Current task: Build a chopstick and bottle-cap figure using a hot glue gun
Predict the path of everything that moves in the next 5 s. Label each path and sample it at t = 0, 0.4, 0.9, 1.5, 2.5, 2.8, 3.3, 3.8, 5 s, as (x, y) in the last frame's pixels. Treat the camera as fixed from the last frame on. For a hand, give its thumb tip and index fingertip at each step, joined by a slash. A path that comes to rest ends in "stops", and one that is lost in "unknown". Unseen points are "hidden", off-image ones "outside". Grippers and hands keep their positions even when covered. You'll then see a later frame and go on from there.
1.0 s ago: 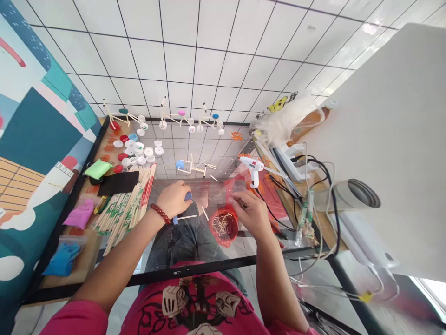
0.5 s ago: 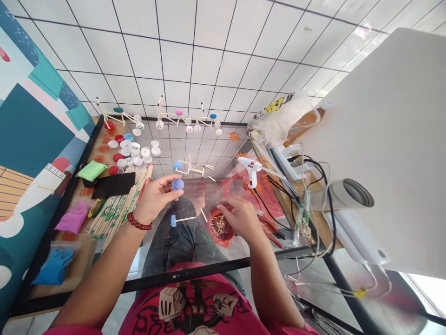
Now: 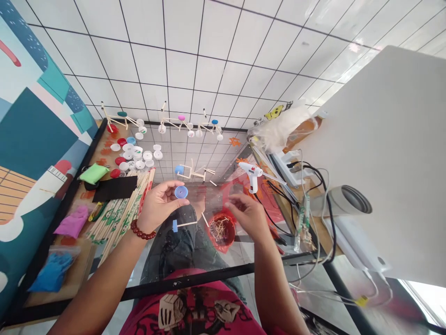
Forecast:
blue bottle cap: (181, 193) (179, 197) (185, 202) stops
short chopstick with blue cap on one end: (183, 225) (183, 225) (183, 225) (193, 222) (176, 200) stops
white hot glue gun: (252, 173) (252, 173) (252, 172) (252, 171) (217, 188) stops
left hand: (189, 202)/(183, 186) (185, 201)/(184, 191) (184, 200)/(185, 201) (189, 221)/(186, 228) (182, 193)/(179, 200) (184, 195)/(181, 203) (184, 195)/(180, 200) (185, 196)/(178, 200) (185, 194)/(182, 198)
right hand: (231, 202)/(230, 199) (245, 196)/(251, 190) (244, 184)/(251, 182) (247, 180)/(249, 176) (219, 199)/(213, 194) (217, 199)/(211, 197) (218, 200)/(214, 200) stops

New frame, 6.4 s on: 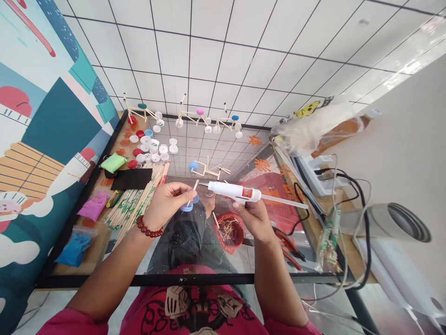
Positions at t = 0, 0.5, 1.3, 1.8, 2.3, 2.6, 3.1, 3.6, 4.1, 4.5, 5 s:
short chopstick with blue cap on one end: (191, 196) (191, 194) (194, 194) (199, 201) (198, 194) (198, 192) (203, 195) (207, 196) (212, 194) (232, 189) (221, 197)
white hot glue gun: (235, 192) (241, 184) (276, 181) stops
left hand: (198, 192)/(195, 195) (199, 190)/(195, 192) (199, 190)/(197, 192) (204, 199)/(203, 201) (194, 187)/(195, 189) (196, 188)/(195, 190) (198, 191)/(199, 191) (203, 194)/(203, 194) (209, 201)/(209, 199) (196, 202)/(195, 184) (197, 198)/(198, 190)
right hand: (233, 203)/(229, 194) (236, 196)/(233, 189) (267, 187)/(273, 182) (231, 201)/(226, 200) (234, 188)/(233, 181) (198, 212)/(214, 181) (198, 208)/(212, 181) (200, 207)/(208, 190) (210, 195)/(220, 186) (230, 190)/(242, 182) (217, 199)/(227, 188)

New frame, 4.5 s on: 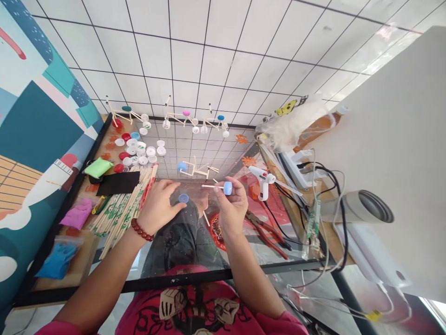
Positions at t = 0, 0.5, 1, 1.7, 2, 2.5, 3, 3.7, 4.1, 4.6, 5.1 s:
blue bottle cap: (183, 198) (185, 195) (189, 197) (189, 200) (188, 202) (188, 201) (187, 202) (193, 202) (193, 203) (192, 202) (190, 200)
short chopstick with blue cap on one end: (219, 187) (207, 195) (204, 197) (205, 196) (204, 197) (201, 198) (201, 200) (209, 197) stops
left hand: (185, 202)/(184, 185) (186, 199)/(186, 191) (191, 199)/(191, 192) (194, 203)/(193, 195) (195, 204)/(193, 195) (194, 204)/(194, 196) (194, 208)/(195, 197) (199, 210)/(200, 195) (199, 212)/(198, 195) (199, 210)/(198, 195) (198, 206)/(195, 194)
right hand: (216, 188)/(227, 180) (204, 197)/(213, 186) (200, 202)/(210, 187) (201, 198)/(210, 185) (200, 200)/(209, 186) (197, 202)/(203, 187) (193, 204)/(196, 191) (199, 201)/(198, 201) stops

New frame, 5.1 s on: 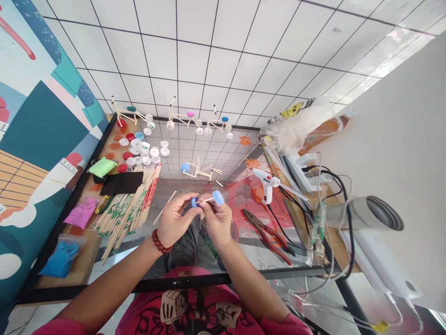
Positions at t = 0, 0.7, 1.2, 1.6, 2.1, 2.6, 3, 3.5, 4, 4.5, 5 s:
short chopstick with blue cap on one end: (211, 199) (208, 192) (208, 194) (209, 193) (208, 194) (207, 194) (207, 195) (217, 190) (226, 191) (231, 191) (218, 200)
left hand: (201, 209)/(198, 196) (202, 209)/(204, 194) (200, 208)/(199, 196) (200, 210)/(203, 198) (199, 210)/(201, 198) (199, 210)/(201, 199) (197, 210)/(200, 199) (193, 202)/(193, 189) (197, 205)/(200, 192) (199, 212)/(202, 197) (199, 210)/(200, 192)
right hand: (201, 202)/(199, 203) (202, 198)/(202, 200) (201, 200)/(202, 201) (202, 200)/(203, 200) (201, 199)/(203, 200) (200, 199)/(201, 200) (199, 200)/(201, 200) (212, 193)/(214, 194) (219, 194)/(220, 193) (223, 193)/(224, 191) (205, 202)/(206, 202)

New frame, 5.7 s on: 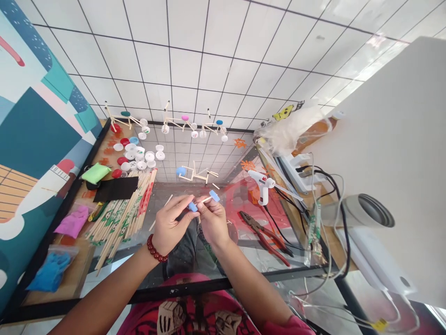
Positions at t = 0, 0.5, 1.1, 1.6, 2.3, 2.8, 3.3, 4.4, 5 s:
short chopstick with blue cap on one end: (209, 198) (201, 199) (203, 199) (201, 200) (200, 200) (199, 200) (200, 197) (203, 203) (200, 201)
left hand: (195, 212)/(197, 198) (192, 210)/(197, 198) (197, 213)/(197, 198) (195, 210)/(194, 201) (194, 212)/(195, 202) (194, 211)/(192, 204) (190, 207)/(188, 191) (191, 204)/(190, 197) (181, 205)/(193, 191)
right hand: (199, 203)/(200, 202) (194, 205)/(197, 202) (194, 203)/(197, 204) (191, 206)/(195, 205) (193, 204)/(196, 206) (192, 204)/(196, 206) (192, 204)/(192, 197) (203, 211)/(205, 198) (206, 213)/(203, 197)

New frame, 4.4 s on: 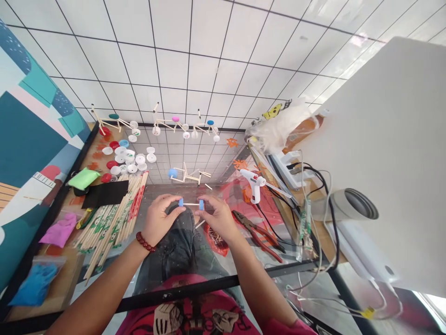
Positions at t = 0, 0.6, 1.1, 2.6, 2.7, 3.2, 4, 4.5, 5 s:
blue bottle cap: (181, 203) (181, 204) (181, 205) (182, 206) (182, 206) (181, 206) (182, 207) (186, 220) (179, 206)
short chopstick with blue cap on one end: (194, 205) (192, 202) (193, 206) (194, 204) (194, 204) (194, 204) (194, 203) (199, 210) (191, 216)
left hand: (183, 206)/(181, 199) (173, 208)/(184, 193) (179, 209)/(182, 200) (162, 193)/(165, 195) (167, 195)/(169, 197) (181, 209)/(187, 200) (182, 211)/(183, 202) (190, 222)/(190, 209) (184, 210)/(183, 195)
right hand: (195, 212)/(197, 200) (199, 214)/(195, 199) (201, 212)/(195, 200) (207, 206)/(205, 188) (204, 209)/(203, 189) (202, 208)/(196, 199) (199, 213)/(197, 193) (200, 216)/(201, 198) (193, 223)/(195, 211)

